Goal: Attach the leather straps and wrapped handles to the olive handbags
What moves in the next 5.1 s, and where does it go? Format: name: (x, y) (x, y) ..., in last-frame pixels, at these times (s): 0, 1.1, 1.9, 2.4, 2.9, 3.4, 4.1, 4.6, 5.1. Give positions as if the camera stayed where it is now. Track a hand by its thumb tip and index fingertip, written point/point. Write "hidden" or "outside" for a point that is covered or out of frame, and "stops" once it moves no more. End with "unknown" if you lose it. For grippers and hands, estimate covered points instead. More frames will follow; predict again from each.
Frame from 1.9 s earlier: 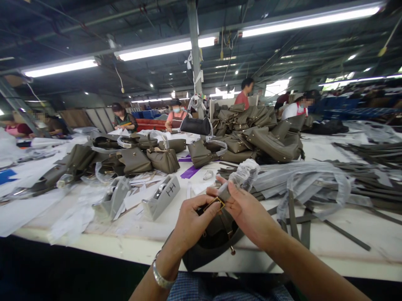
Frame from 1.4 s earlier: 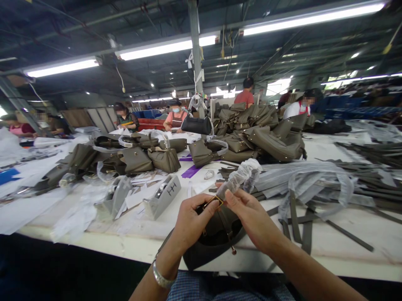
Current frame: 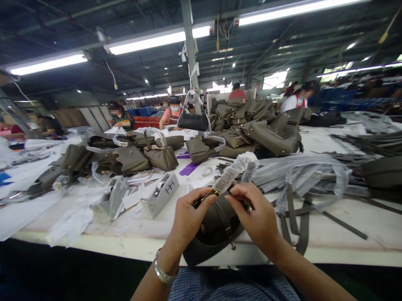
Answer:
olive handbag with wrapped handle: (214, 230) (213, 232) (211, 231) (212, 231) (212, 231) (213, 228) (217, 228) (220, 225) (227, 223)
plastic-wrapped olive handle strap: (244, 163) (248, 166) (232, 157) (235, 156) (235, 156) (237, 155) (236, 156) (242, 156) (240, 155)
left hand: (214, 197)/(215, 194) (216, 201)/(217, 193) (202, 189)/(200, 184) (203, 190)/(203, 186) (203, 189)/(202, 184) (198, 187)/(201, 179) (199, 192)/(204, 186) (202, 197)/(210, 190) (209, 197)/(219, 193)
right hand: (230, 196)/(230, 194) (230, 199)/(223, 202) (216, 191)/(213, 186) (216, 190)/(211, 189) (215, 194)/(210, 192) (210, 194)/(200, 189) (207, 200)/(202, 205) (208, 200)/(200, 199) (205, 201)/(201, 205)

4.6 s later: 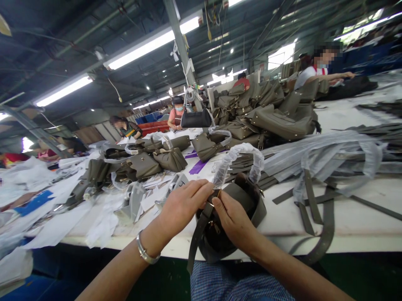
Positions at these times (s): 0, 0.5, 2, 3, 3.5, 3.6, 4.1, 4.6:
olive handbag with wrapped handle: (227, 222) (233, 219) (228, 233) (230, 231) (233, 231) (232, 227) (241, 225) (231, 210)
plastic-wrapped olive handle strap: (242, 149) (241, 149) (226, 151) (229, 150) (235, 152) (237, 149) (233, 143) (201, 163)
left hand: (206, 195)/(214, 188) (212, 195)/(222, 190) (207, 196)/(214, 192) (209, 209)/(216, 205) (207, 202)/(215, 192) (220, 210)/(222, 199) (231, 226)/(232, 219) (236, 202)/(234, 204)
right hand: (213, 197)/(205, 198) (210, 199)/(207, 203) (210, 212)/(204, 195) (216, 213)/(210, 186) (210, 222)/(208, 198) (212, 220)/(211, 194) (247, 234)/(243, 239) (248, 195)/(241, 193)

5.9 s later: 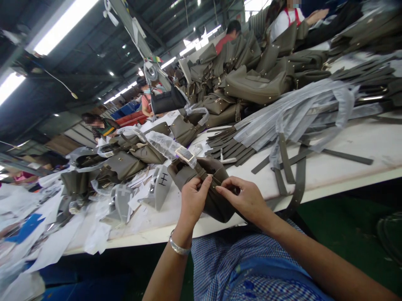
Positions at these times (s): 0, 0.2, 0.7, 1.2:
small white-handled tool: (229, 161) (229, 161) (222, 155) (249, 152)
right hand: (219, 187)/(222, 191) (217, 188)/(223, 193) (219, 164)/(219, 159) (235, 159)/(234, 161)

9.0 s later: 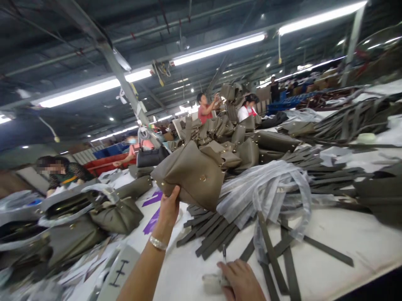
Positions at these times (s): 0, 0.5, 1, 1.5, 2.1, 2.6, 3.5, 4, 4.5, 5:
small white-handled tool: (215, 282) hidden hidden hidden hidden hidden (238, 275) stops
olive handbag with gold clasp: (190, 176) (167, 270) outside outside outside outside outside stops
plastic-wrapped olive leather strap: hidden hidden hidden hidden hidden hidden (246, 198) (164, 233) (146, 244) (180, 255)
left hand: (179, 185)/(177, 180) outside/(156, 276) outside (117, 294)/(119, 267) outside/(166, 271) (174, 300)/(181, 253) (190, 253)/(190, 226) (142, 250)/(125, 274) unknown
right hand: (229, 284)/(219, 261) (203, 274)/(209, 237) outside/(206, 248) outside outside outside (244, 180)/(245, 189) (225, 196)/(211, 208) (203, 230)/(206, 227) (197, 244)/(195, 236)

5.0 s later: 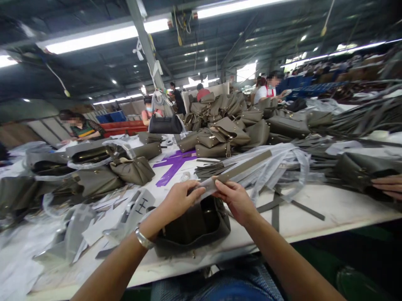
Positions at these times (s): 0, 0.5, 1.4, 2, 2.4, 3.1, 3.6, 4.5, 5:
olive handbag with gold clasp: (192, 227) (192, 227) (192, 227) (192, 227) (200, 224) (195, 226) (195, 229) stops
plastic-wrapped olive leather strap: (202, 189) (199, 196) (184, 223) (172, 242) (170, 242) (160, 238) (164, 236) (164, 242) (168, 258)
left hand: (205, 189)/(202, 193) (196, 201)/(197, 203) (207, 209)/(207, 215) (215, 204)/(209, 216) (208, 199)/(203, 211) (209, 201)/(200, 205) (211, 204)/(203, 210) (210, 205)/(203, 210) (214, 218)/(211, 208)
right hand: (217, 182)/(214, 179) (241, 178)/(236, 176) (224, 198)/(220, 188) (226, 196)/(216, 196) (221, 209)/(217, 196) (213, 210)/(215, 205) (211, 212)/(212, 207) (212, 212)/(212, 203) (217, 213)/(215, 213)

